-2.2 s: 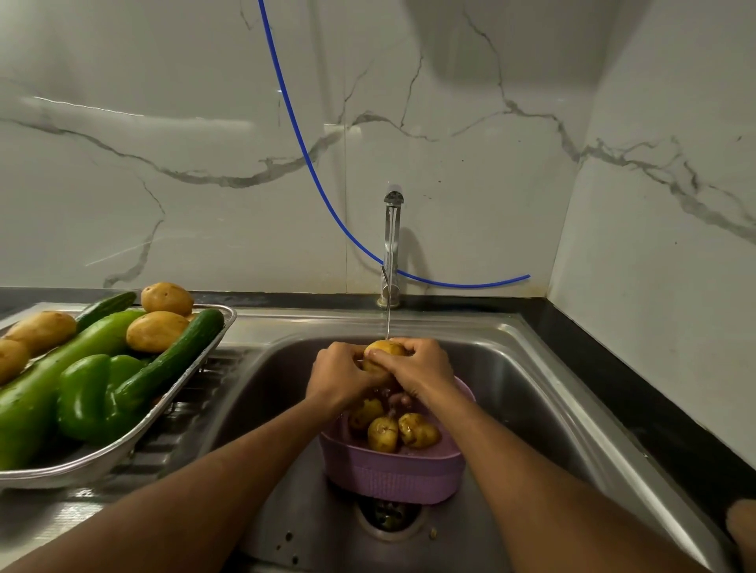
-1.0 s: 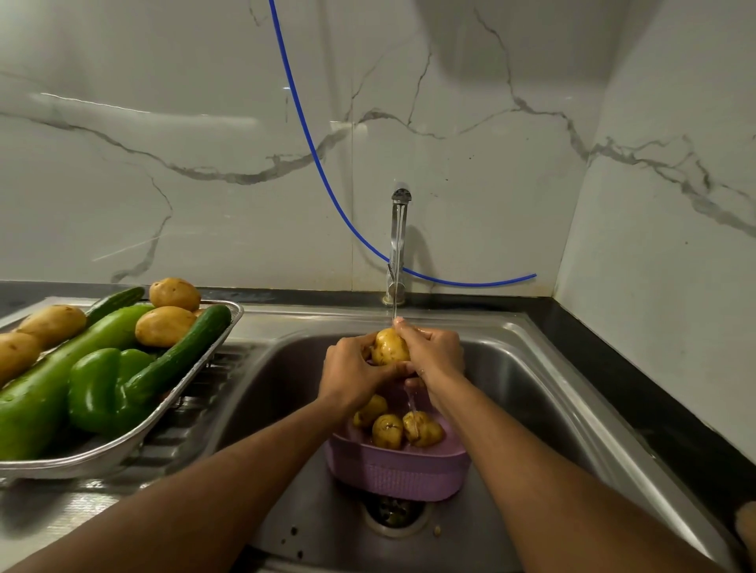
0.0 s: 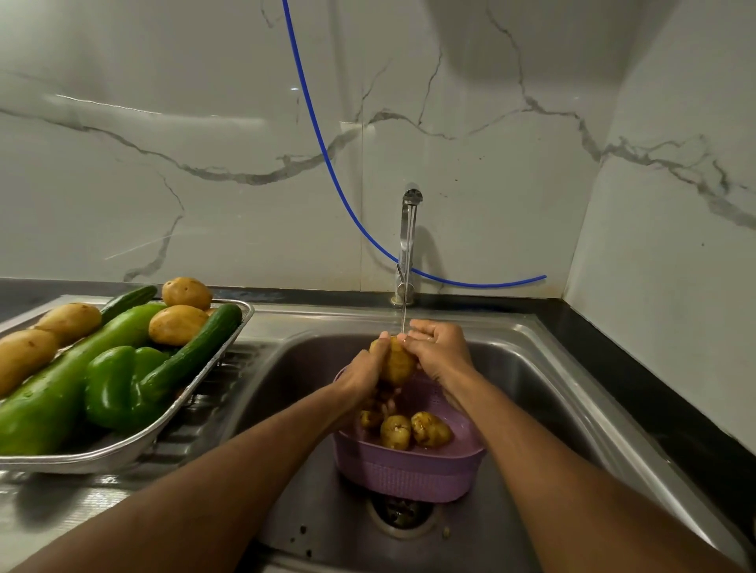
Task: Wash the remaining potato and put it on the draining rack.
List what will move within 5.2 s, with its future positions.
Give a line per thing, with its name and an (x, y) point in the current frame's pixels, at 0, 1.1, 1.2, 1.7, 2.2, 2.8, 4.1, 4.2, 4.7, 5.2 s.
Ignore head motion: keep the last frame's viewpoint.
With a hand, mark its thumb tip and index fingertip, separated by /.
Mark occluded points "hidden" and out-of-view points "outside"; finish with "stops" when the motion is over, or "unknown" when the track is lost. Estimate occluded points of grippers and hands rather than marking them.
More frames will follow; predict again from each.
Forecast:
large yellow potato with a cut end: (393, 360) (384, 343) (386, 346) (396, 349) (398, 343) (400, 341) (403, 348) (397, 344) (396, 346) (408, 344)
left hand: (385, 332)/(396, 369) (359, 326)/(391, 368) (362, 327)/(391, 370) (386, 324)/(401, 368) (386, 322)/(405, 365) (397, 317)/(398, 342) (389, 320)/(401, 342) (379, 318)/(396, 346) (378, 319)/(396, 354) (420, 348)/(403, 319)
right hand: (398, 336)/(409, 321) (393, 323)/(393, 313) (398, 321)/(398, 317) (403, 326)/(401, 321) (404, 314)/(407, 324) (407, 310)/(404, 334) (408, 314)/(403, 328) (400, 322)/(398, 324) (399, 322)/(401, 328) (415, 321)/(419, 334)

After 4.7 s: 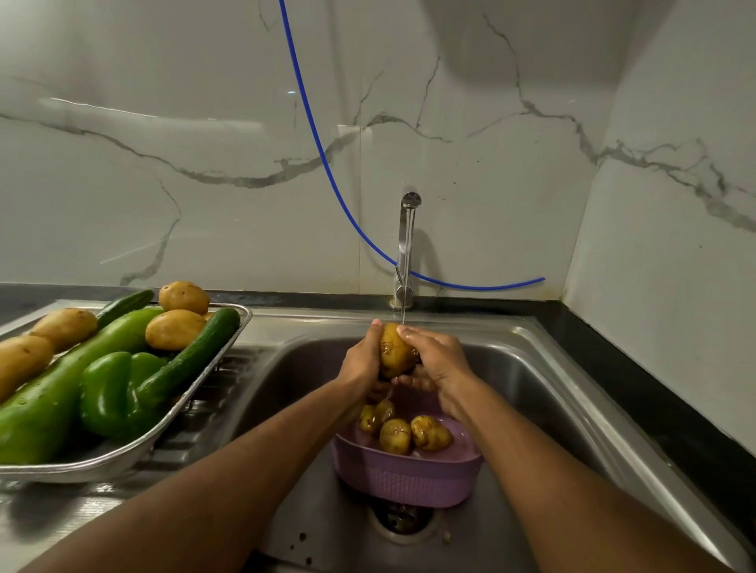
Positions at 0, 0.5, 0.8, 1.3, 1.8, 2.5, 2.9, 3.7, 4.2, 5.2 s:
large yellow potato with a cut end: (396, 350) (408, 348) (405, 344) (403, 346) (404, 334) (404, 338) (405, 341) (404, 340) (409, 338) (404, 333)
left hand: (377, 322)/(396, 358) (420, 351)/(402, 323) (417, 342)/(407, 315) (394, 324)/(397, 328) (398, 315)/(406, 328) (409, 334)/(417, 318) (393, 319)/(408, 336) (393, 318)/(403, 338) (403, 318)/(407, 330) (383, 314)/(401, 338)
right hand: (398, 326)/(400, 332) (414, 324)/(419, 337) (410, 327)/(412, 339) (412, 325)/(402, 344) (418, 311)/(414, 326) (417, 323)/(389, 346) (421, 315)/(412, 341) (415, 320)/(394, 346) (426, 320)/(404, 343) (425, 311)/(410, 326)

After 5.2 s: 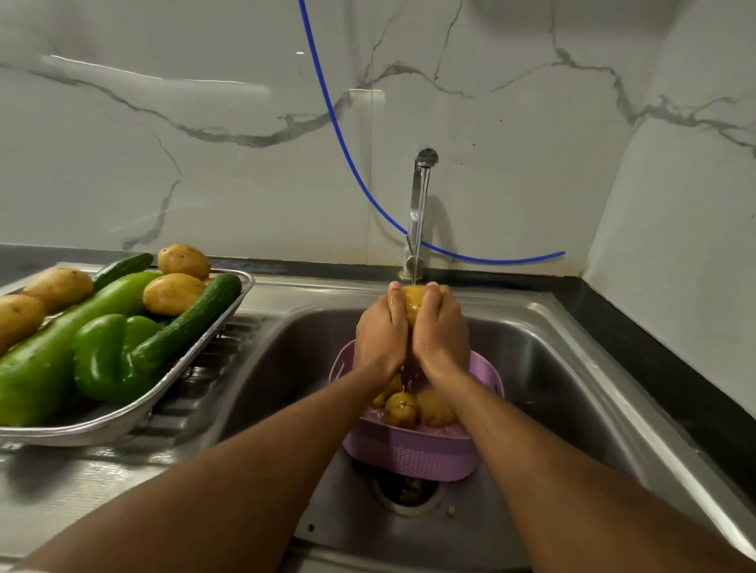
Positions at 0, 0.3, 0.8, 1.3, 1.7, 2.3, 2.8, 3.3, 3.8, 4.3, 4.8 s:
large yellow potato with a cut end: (413, 305) (414, 305) (409, 312) (403, 312) (407, 313) (413, 314) (411, 310) (408, 307) (412, 307) (432, 325) (443, 349)
left hand: (392, 284)/(411, 310) (402, 289)/(416, 289) (393, 298)/(413, 323) (395, 286)/(400, 303) (400, 296)/(410, 308) (390, 295)/(409, 331) (407, 281)/(415, 288) (380, 295)/(403, 314) (427, 290)/(416, 309) (446, 313)/(423, 315) unknown
right hand: (437, 282)/(420, 298) (433, 284)/(413, 299) (399, 294)/(414, 302) (412, 295)/(391, 313) (417, 293)/(425, 283) (414, 288)/(418, 326) (420, 277)/(406, 323) (411, 277)/(408, 329) (433, 289)/(413, 323) (449, 303)/(445, 344) (458, 320)/(455, 371)

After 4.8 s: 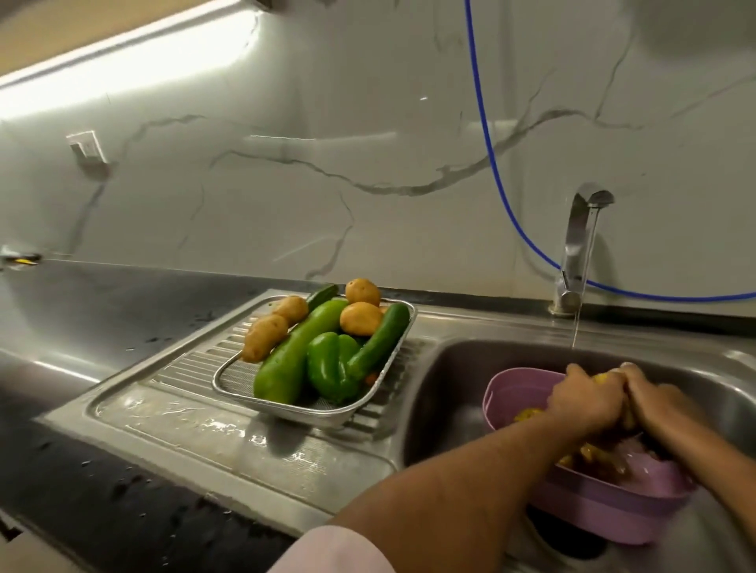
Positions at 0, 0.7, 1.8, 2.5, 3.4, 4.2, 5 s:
large yellow potato with a cut end: (612, 392) (463, 284) (338, 320) stops
small yellow potato: (604, 462) (604, 462) (604, 462) (600, 457) (578, 400) (576, 378) (577, 376)
right hand: (629, 362)/(626, 419) (626, 341)/(595, 386) (582, 395)/(588, 411) (585, 439)/(591, 439) (569, 377)/(558, 383) (583, 351)/(574, 354) (578, 372)/(576, 358)

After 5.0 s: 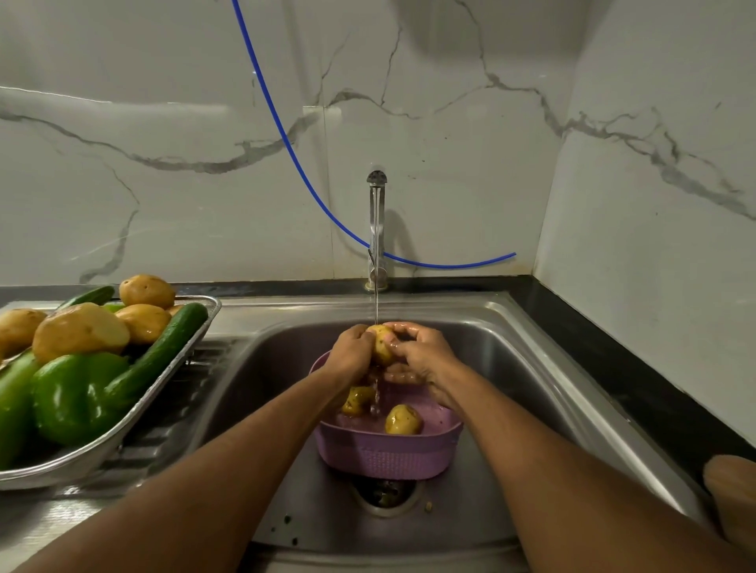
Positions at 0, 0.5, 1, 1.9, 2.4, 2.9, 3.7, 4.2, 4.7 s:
left hand: (367, 334)/(381, 334) (367, 325)/(382, 333) (357, 320)/(375, 330) (372, 304)/(375, 327) (375, 320)/(380, 322) (360, 317)/(374, 322) (363, 334)/(375, 347) (365, 330)/(375, 336) (353, 329)/(366, 327)
right hand: (384, 341)/(383, 328) (379, 342)/(381, 324) (374, 343)/(374, 326) (374, 332)/(374, 315) (382, 331)/(378, 317) (374, 334)/(375, 314) (389, 342)/(383, 352) (388, 317)/(382, 333) (373, 322)/(377, 316)

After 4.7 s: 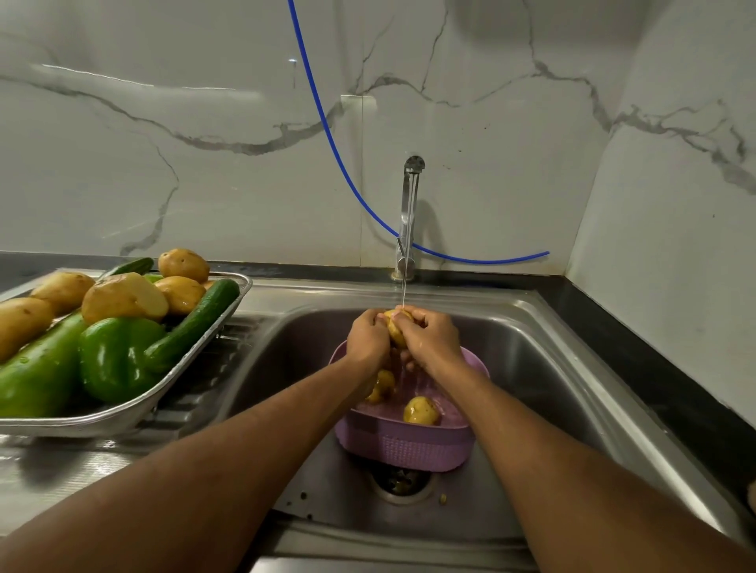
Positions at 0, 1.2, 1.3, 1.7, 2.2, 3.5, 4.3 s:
left hand: (378, 316)/(390, 316) (382, 311)/(393, 313) (390, 309)/(396, 314) (381, 318)/(394, 334) (401, 305)/(408, 331) (397, 305)/(397, 314) (406, 304)/(407, 315)
right hand: (399, 311)/(402, 306) (408, 305)/(403, 313) (408, 306)/(403, 316) (403, 317)/(396, 318) (408, 306)/(404, 324) (395, 312)/(390, 322) (404, 305)/(405, 324)

